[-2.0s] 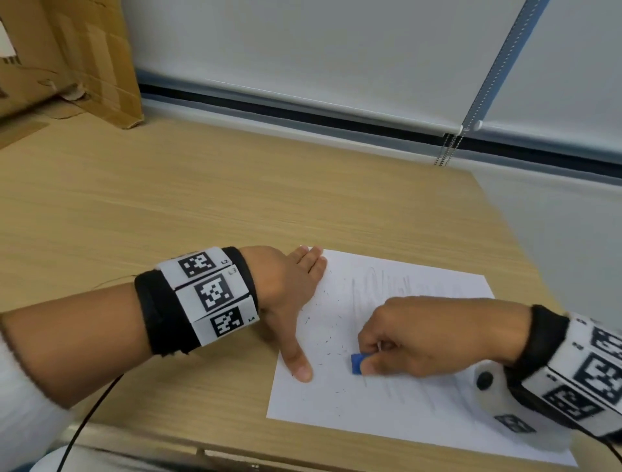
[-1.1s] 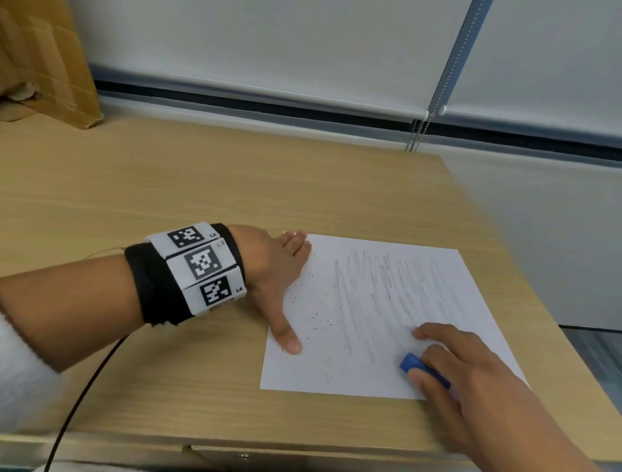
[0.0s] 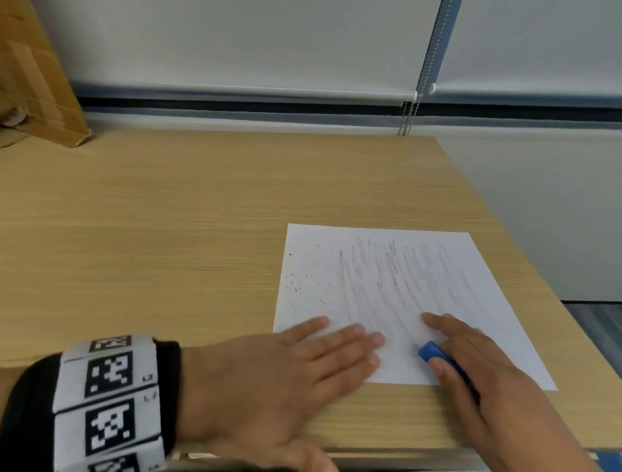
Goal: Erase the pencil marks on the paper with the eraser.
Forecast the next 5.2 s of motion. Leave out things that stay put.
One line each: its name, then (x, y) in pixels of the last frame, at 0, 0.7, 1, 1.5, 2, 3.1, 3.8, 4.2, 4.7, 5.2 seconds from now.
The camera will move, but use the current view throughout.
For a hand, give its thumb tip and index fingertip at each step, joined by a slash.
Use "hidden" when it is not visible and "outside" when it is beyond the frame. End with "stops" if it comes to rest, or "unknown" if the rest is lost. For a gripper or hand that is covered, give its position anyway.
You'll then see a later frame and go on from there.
blue eraser: (433, 355) (438, 352) (436, 352) (435, 352) (434, 352) (343, 253) (341, 263) (341, 252) (341, 262) (342, 261)
left hand: (336, 454)/(361, 347) (322, 301)/(313, 240) (336, 311)/(333, 253) (290, 333)/(296, 263) (308, 307)/(312, 248) (312, 309)/(325, 242) (312, 310)/(327, 243) (312, 309)/(331, 236) stops
right hand: (440, 364)/(427, 371) (441, 359)/(422, 369) (439, 359)/(423, 367) (442, 359)/(424, 361) (435, 355)/(429, 368) (336, 254)/(349, 253) (334, 263)/(350, 261) (334, 253)/(351, 253) (336, 263)/(359, 264) (336, 260)/(366, 260)

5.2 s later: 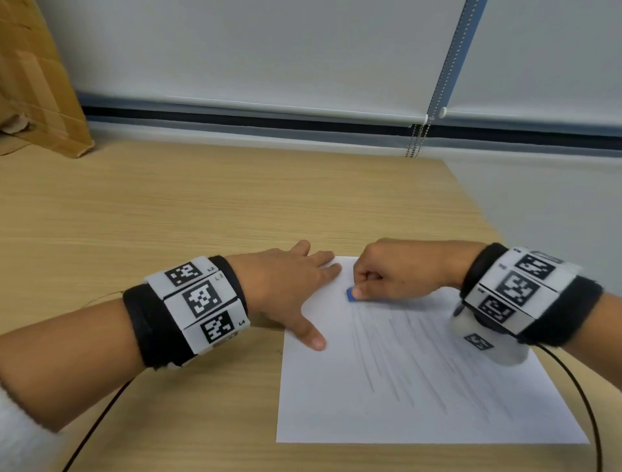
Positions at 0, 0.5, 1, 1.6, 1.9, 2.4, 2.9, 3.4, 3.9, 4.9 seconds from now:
blue eraser: (354, 294) (357, 301) (339, 281) (355, 339) (360, 346) (355, 314) (365, 354) (356, 335) (379, 394) (359, 351)
left hand: (321, 346)/(342, 262) (320, 347)/(346, 263) (326, 345)/(342, 264) (321, 349)/(351, 271) (319, 348)/(352, 270) (318, 349)/(349, 272) (317, 350)/(350, 271) (328, 377)/(350, 270) (327, 376)/(340, 264) (329, 377)/(341, 265)
right hand: (347, 293)/(379, 294) (353, 298)/(385, 298) (334, 281)/(361, 285) (350, 335)/(383, 333) (354, 342)/(388, 337) (348, 313)/(382, 315) (357, 345)/(397, 341) (347, 338)/(383, 337) (369, 391)/(405, 384) (349, 349)/(387, 346)

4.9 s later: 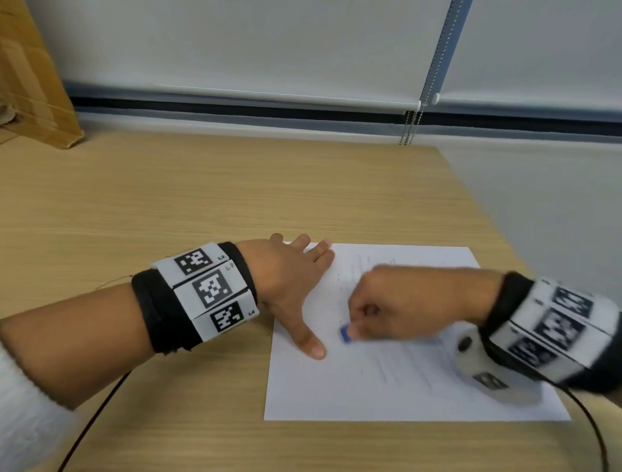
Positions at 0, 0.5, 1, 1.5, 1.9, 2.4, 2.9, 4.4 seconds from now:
blue eraser: (347, 333) (348, 273) (353, 299) (354, 313) (360, 316) (362, 364) (348, 280) (360, 259)
right hand: (337, 331)/(375, 327) (340, 273)/(377, 273) (348, 296)/(385, 292) (346, 312)/(384, 307) (352, 315)/(393, 312) (353, 362)/(389, 356) (342, 281)/(371, 284) (352, 264)/(359, 265)

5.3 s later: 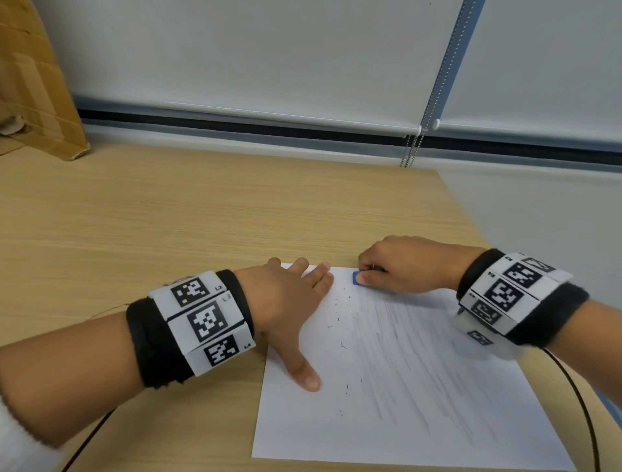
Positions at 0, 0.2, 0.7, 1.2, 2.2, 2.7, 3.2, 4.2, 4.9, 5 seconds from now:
blue eraser: (359, 277) (351, 294) (359, 280) (361, 276) (364, 290) (361, 309) (357, 314) (357, 329) (360, 343) (369, 370)
right hand: (352, 277)/(378, 284) (345, 291)/(369, 295) (353, 279)/(379, 288) (355, 276)/(381, 284) (359, 289)/(390, 297) (356, 303)/(384, 311) (356, 310)/(383, 317) (359, 323)/(381, 328) (363, 341)/(381, 343) (375, 362)/(392, 364)

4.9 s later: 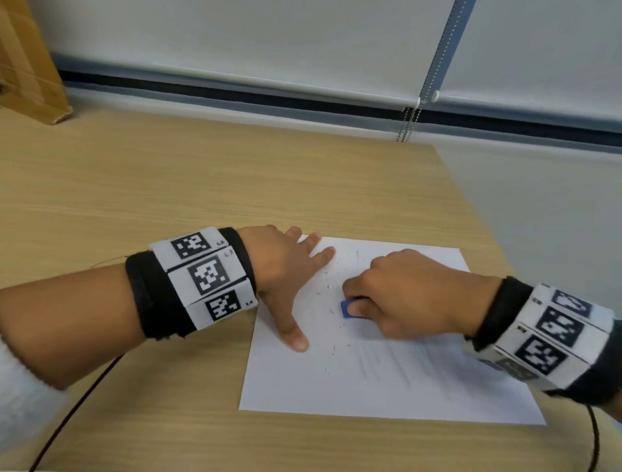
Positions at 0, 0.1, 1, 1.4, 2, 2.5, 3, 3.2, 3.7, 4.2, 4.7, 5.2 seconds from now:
blue eraser: (349, 308) (356, 333) (356, 326) (352, 309) (374, 360) (355, 295) (362, 243) (357, 267) (361, 254) (362, 273) (347, 247) (360, 307)
right hand: (351, 305)/(369, 308) (362, 325)/(378, 327) (360, 323)/(379, 325) (356, 307)/(372, 306) (376, 355)/(392, 352) (359, 289)/(380, 291) (362, 241)/(386, 248) (357, 260)/(383, 265) (360, 252)/(386, 258) (358, 270)/(382, 273) (343, 246)/(366, 255) (356, 306)/(383, 302)

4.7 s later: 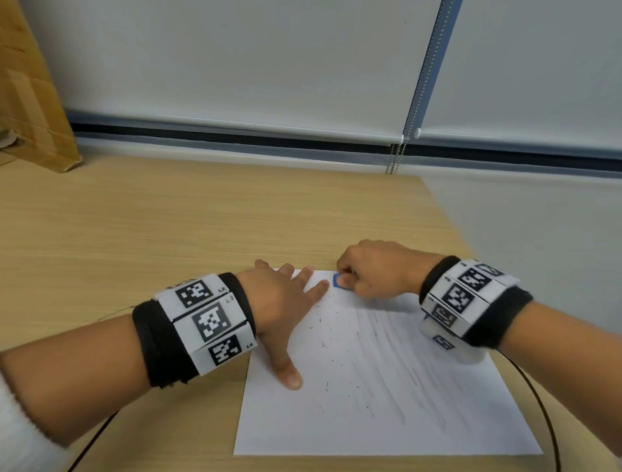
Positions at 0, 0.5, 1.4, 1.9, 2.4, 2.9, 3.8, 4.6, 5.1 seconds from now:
blue eraser: (339, 280) (353, 341) (347, 336) (360, 373) (360, 383) (358, 386) (364, 359) (347, 308) (356, 346)
right hand: (335, 279)/(357, 287) (349, 339)/(375, 334) (346, 334)/(375, 338) (363, 370)/(387, 366) (355, 376)/(379, 369) (361, 380)/(386, 378) (359, 359)/(388, 358) (341, 308)/(370, 312) (355, 341)/(387, 337)

